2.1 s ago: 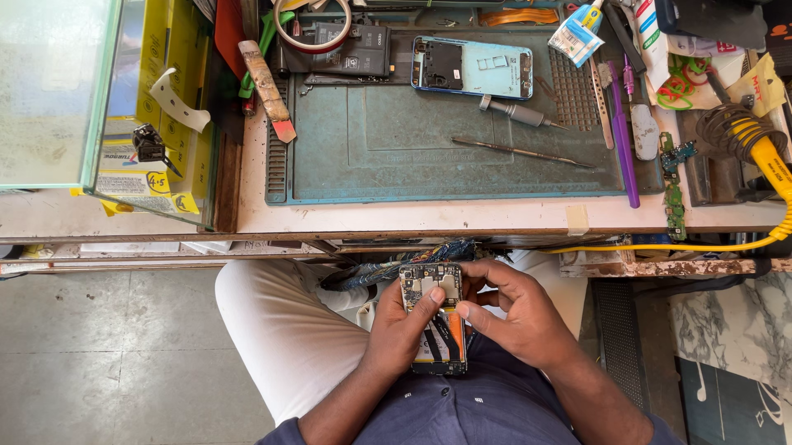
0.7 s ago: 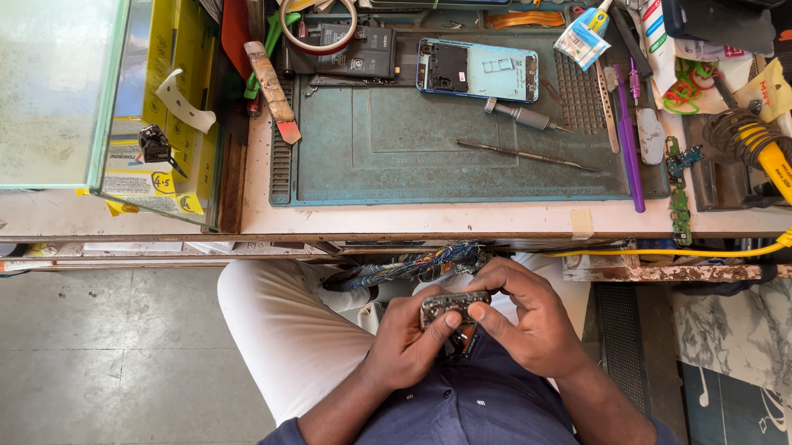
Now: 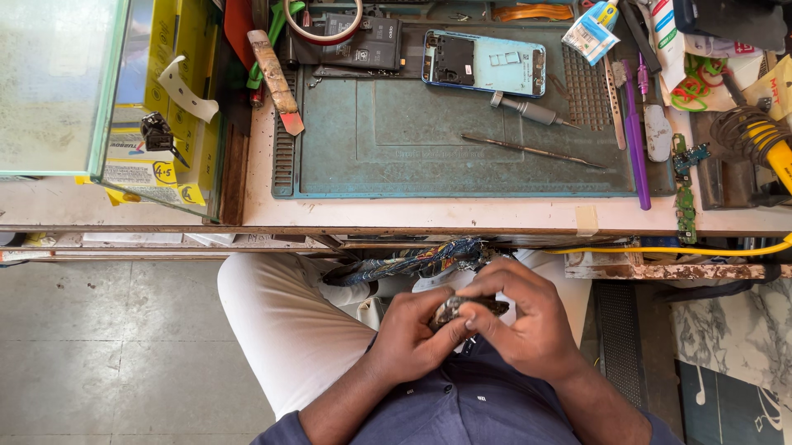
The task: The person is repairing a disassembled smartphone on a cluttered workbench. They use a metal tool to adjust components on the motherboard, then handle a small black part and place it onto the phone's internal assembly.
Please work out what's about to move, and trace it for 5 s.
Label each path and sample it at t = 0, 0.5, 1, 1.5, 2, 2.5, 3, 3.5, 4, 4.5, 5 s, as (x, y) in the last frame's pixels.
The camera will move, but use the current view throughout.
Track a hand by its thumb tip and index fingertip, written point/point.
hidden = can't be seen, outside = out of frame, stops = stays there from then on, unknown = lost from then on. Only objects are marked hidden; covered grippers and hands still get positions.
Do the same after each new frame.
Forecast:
opened smartphone with exposed internals: (465, 321) (461, 318) (463, 320) (460, 316) (459, 315) (458, 317) (459, 318) (453, 314) stops
left hand: (473, 320)/(460, 321) (444, 304)/(463, 284) (450, 297)/(461, 294) (448, 293)/(458, 296) (445, 300)/(461, 292) (447, 303)/(459, 296) (445, 306)/(456, 297) (438, 296)/(455, 281) (441, 291)/(448, 267) (446, 296)/(451, 274) (453, 303)/(453, 275)
right hand: (465, 312)/(464, 296) (467, 290)/(465, 275) (467, 296)/(458, 274) (462, 308)/(459, 272) (465, 305)/(458, 270) (464, 306)/(452, 269) (463, 306)/(450, 271) (471, 296)/(453, 254) (457, 319)/(455, 242) (473, 315)/(459, 249) (465, 309)/(457, 253)

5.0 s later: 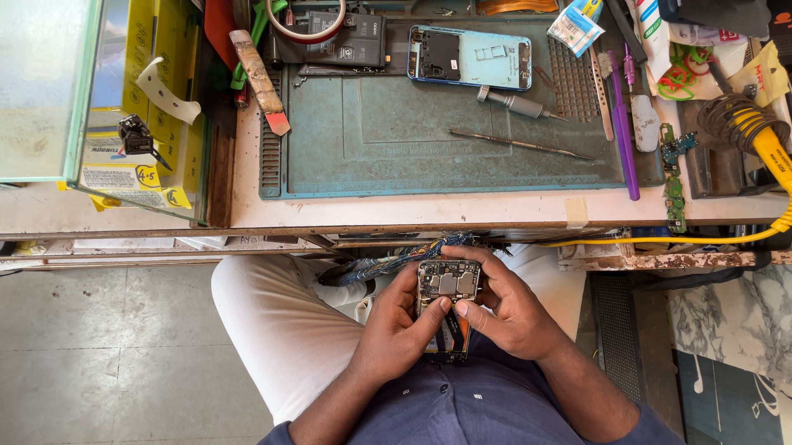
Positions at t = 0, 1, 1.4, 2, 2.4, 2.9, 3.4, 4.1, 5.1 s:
opened smartphone with exposed internals: (445, 311) (448, 310) (447, 310) (443, 315) (443, 315) (420, 325) (408, 327) (415, 331) (418, 325)
black plastic motherboard cover: (442, 56) (442, 56) (442, 56) (442, 56) (442, 56) (442, 56) (442, 56) (431, 56) (505, 191)
left hand: (446, 302)/(447, 273) (449, 305)/(449, 276) (446, 303)/(446, 278) (439, 294)/(447, 277) (439, 297)/(448, 289) (415, 291)/(427, 277) (404, 289)/(419, 281) (416, 292)/(431, 289) (413, 288)/(432, 282)
right hand: (459, 307)/(449, 251) (461, 301)/(449, 263) (458, 301)/(444, 263) (458, 302)/(443, 265) (460, 295)/(441, 268) (488, 71)/(471, 48) (466, 51)/(411, 42) (449, 69)/(413, 43) (527, 196)/(538, 169)

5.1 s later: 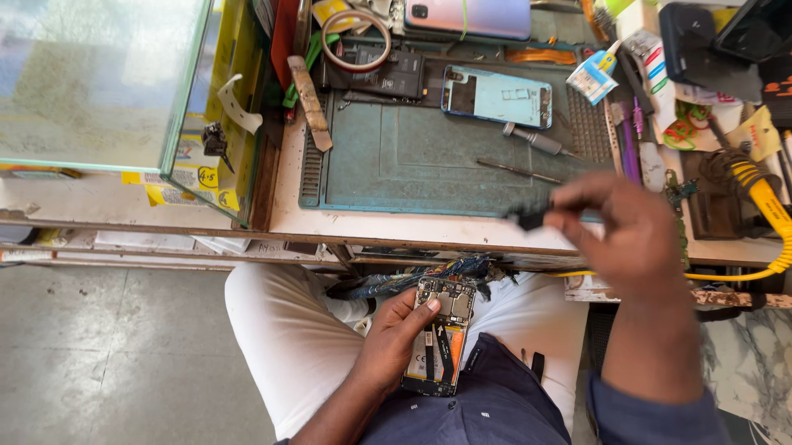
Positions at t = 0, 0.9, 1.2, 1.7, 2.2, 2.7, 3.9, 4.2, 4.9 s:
black plastic motherboard cover: (530, 216) (457, 304) stops
left hand: (436, 301)/(453, 297) (416, 297)/(441, 300) (419, 295)/(442, 297) (437, 300)/(465, 306) (440, 297)/(462, 310) (433, 294)/(457, 308) (417, 293)/(443, 302) (422, 291)/(449, 309) (425, 293)/(455, 306)
right hand: (551, 222)/(562, 199) (473, 307)/(475, 289) (474, 301)/(475, 282) (471, 306)/(471, 285) (468, 309)/(469, 284) (471, 312)/(464, 282) (488, 300)/(472, 286) (482, 318)/(471, 287) (474, 313)/(469, 287)

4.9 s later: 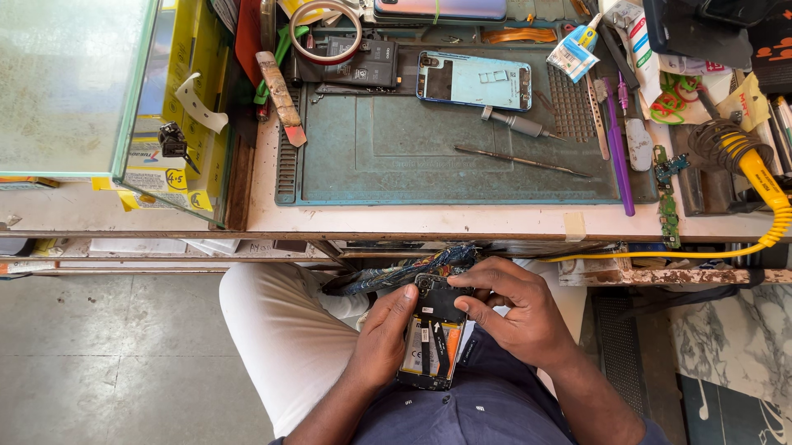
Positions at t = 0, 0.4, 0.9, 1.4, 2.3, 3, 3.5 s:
opened smartphone with exposed internals: (436, 333) (436, 333) (445, 337) (444, 332) (450, 335) (457, 322) (442, 308)
black plastic motherboard cover: (442, 298) (443, 297) (452, 307) (446, 316) (450, 331) (458, 317) (446, 300)
left hand: (409, 289)/(442, 300) (419, 289)/(445, 305) (438, 305)/(440, 318) (438, 321)/(442, 314) (446, 335)/(446, 320) (450, 331)/(436, 328) (439, 320)/(432, 317)
right hand: (459, 307)/(452, 281) (459, 302)/(451, 275) (461, 307)/(455, 301) (460, 333)/(458, 309) (450, 344)/(459, 327) (449, 326)/(449, 310) (454, 316)/(451, 297)

